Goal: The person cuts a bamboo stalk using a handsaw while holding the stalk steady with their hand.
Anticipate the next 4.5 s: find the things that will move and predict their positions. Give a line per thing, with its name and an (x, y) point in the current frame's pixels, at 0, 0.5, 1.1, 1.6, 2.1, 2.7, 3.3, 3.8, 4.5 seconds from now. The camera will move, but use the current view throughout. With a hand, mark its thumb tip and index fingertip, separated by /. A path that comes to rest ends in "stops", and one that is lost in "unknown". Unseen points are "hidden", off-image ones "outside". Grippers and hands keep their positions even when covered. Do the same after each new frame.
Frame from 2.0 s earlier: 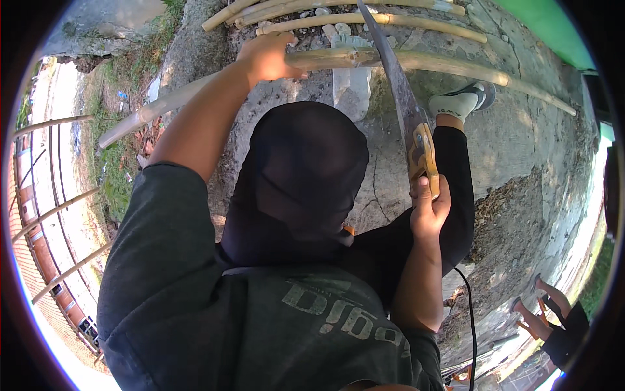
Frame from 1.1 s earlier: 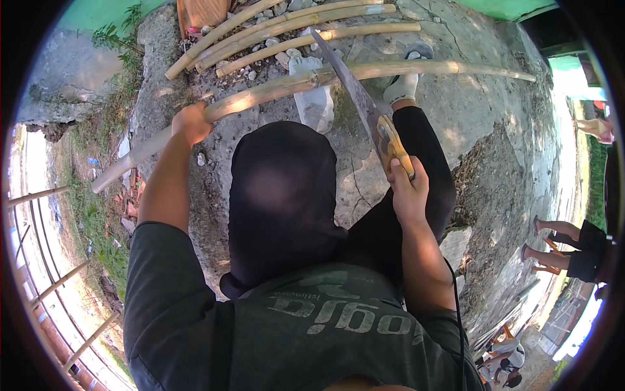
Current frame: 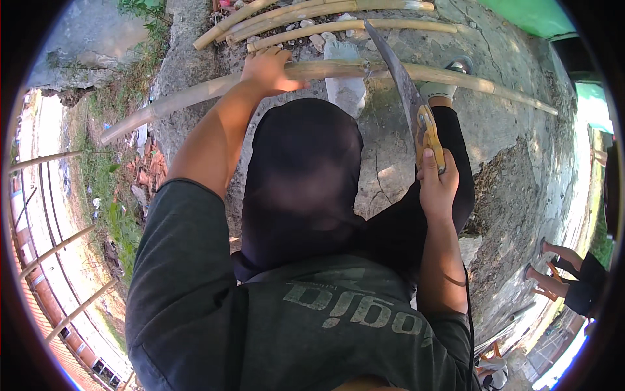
handsaw with yellow handle: (409, 95) (412, 94) (414, 90) (420, 96) (421, 105) (420, 100) (445, 87) (416, 96) (413, 79)
left hand: (304, 84)/(289, 58) (319, 80)/(301, 59) (327, 77)/(297, 65) (327, 74)/(298, 63) (327, 77)/(295, 69) (324, 77)/(296, 67) (340, 73)/(315, 60) stops
right hand: (428, 147)/(425, 155) (436, 149)/(429, 153) (430, 142)/(424, 149) (451, 149)/(440, 164) (445, 163)/(435, 173) (452, 154)/(442, 168) (495, 137)/(471, 155) (450, 156)/(439, 165) (447, 122)/(438, 138)

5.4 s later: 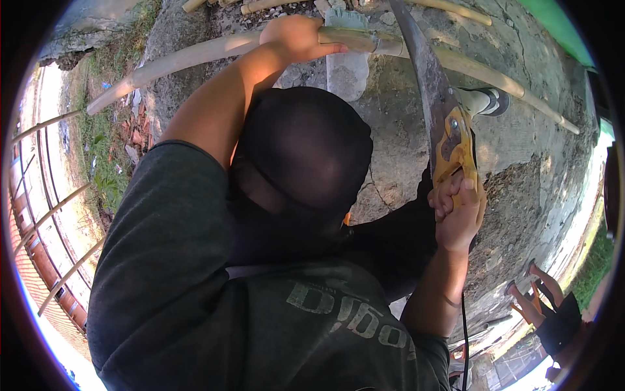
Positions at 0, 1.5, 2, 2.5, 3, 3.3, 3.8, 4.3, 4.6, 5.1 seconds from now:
handsaw with yellow handle: (438, 96) (428, 88) (438, 90) (427, 84) (418, 82) (422, 76) (418, 76) (427, 90) (422, 121) (418, 84)
left hand: (344, 49)/(313, 33) (343, 55)/(314, 35) (344, 54)/(314, 35) (343, 54)/(315, 35) (341, 56)/(312, 35) (323, 57)/(303, 33) (278, 48)/(282, 32) (279, 48)/(285, 28) (269, 49)/(273, 32) (281, 50)/(283, 33)
right hand: (472, 171)/(454, 188) (448, 159)/(435, 176) (463, 153)/(449, 173) (446, 151)/(437, 171) (434, 148)/(425, 165) (446, 136)/(437, 160) (435, 132)/(428, 149) (439, 150)/(429, 171) (439, 179)/(425, 197) (434, 141)/(420, 158)

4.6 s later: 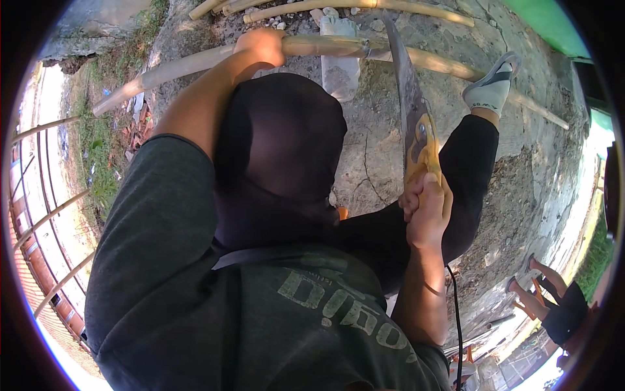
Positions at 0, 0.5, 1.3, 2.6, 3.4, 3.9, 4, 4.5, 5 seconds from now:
handsaw with yellow handle: (413, 106) (408, 77) (405, 113) (415, 119) (406, 51) (408, 67) (408, 118) (409, 108) (409, 107)
left hand: (278, 53)/(281, 39) (289, 54)/(291, 39) (280, 53)/(284, 40) (283, 53)/(285, 41) (286, 50)/(291, 38) (291, 50)/(291, 38) (285, 52)/(286, 40) (282, 54)/(284, 41) (288, 56)/(288, 42)
right hand: (431, 156)/(420, 174) (425, 124)/(414, 141) (416, 158)/(405, 175) (436, 172)/(421, 189) (427, 102)/(420, 121) (429, 123)/(417, 142) (432, 170)/(416, 187) (422, 160)/(408, 178) (431, 156)/(415, 174)

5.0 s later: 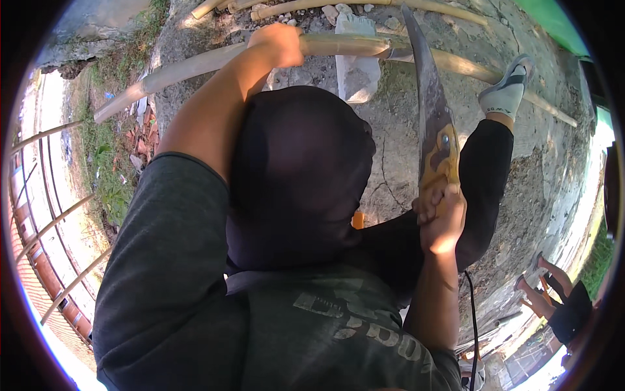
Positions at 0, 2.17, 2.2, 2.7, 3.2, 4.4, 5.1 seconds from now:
handsaw with yellow handle: (435, 115) (439, 124) (438, 113) (443, 72) (437, 54) (433, 105) (441, 64)
left hand: (298, 56)/(298, 41) (294, 56)/(294, 43) (298, 56)/(298, 42) (302, 52)/(301, 38) (309, 49)/(308, 33) (295, 54)/(296, 41) (306, 52)/(305, 36)
right hand: (456, 168)/(440, 186) (458, 166)/(443, 184) (460, 160)/(444, 179) (453, 123)/(441, 142) (455, 97)/(442, 117) (444, 152)/(435, 173) (464, 100)/(452, 120)

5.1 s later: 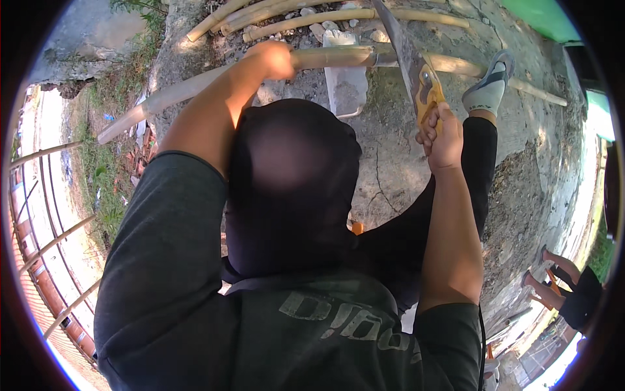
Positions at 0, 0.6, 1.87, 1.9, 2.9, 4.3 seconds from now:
handsaw with yellow handle: (413, 64) (402, 49) (456, 81) (455, 82) (470, 90) hidden
long bamboo stalk: (361, 56) (358, 53) (355, 59) (355, 59) (354, 63) (348, 57)
left hand: (286, 69)/(284, 54) (286, 70)/(285, 54) (287, 81)/(277, 55) (287, 81)/(277, 55) (280, 95)/(278, 61) (275, 74)/(269, 56)
right hand: (440, 95)/(430, 116) (440, 67)/(434, 85) (479, 124)/(481, 108) (479, 124)/(480, 108) (498, 138)/(496, 117) unknown

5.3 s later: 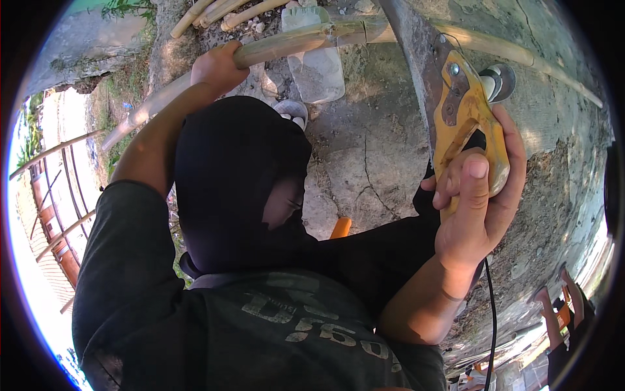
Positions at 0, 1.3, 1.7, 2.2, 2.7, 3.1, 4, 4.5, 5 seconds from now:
handsaw with yellow handle: (435, 68) (445, 60) (446, 57) (423, 59) (405, 59) (398, 55) (387, 59) (370, 53) (360, 32)
left hand: (244, 64)/(239, 45) (234, 69)/(240, 40) (229, 75)/(244, 53) (235, 70)/(245, 47) (233, 71)/(246, 51) (232, 70)/(247, 51) (251, 66)/(255, 40) (256, 57)/(258, 40) (256, 58)/(259, 43)
right hand: (482, 150)/(492, 107) (502, 145)/(507, 103) (506, 151)/(514, 104) (482, 154)/(502, 102) (461, 156)/(485, 100) (454, 162)/(485, 102) (426, 147)/(439, 116) (439, 124)/(401, 144) (424, 89)/(394, 120)

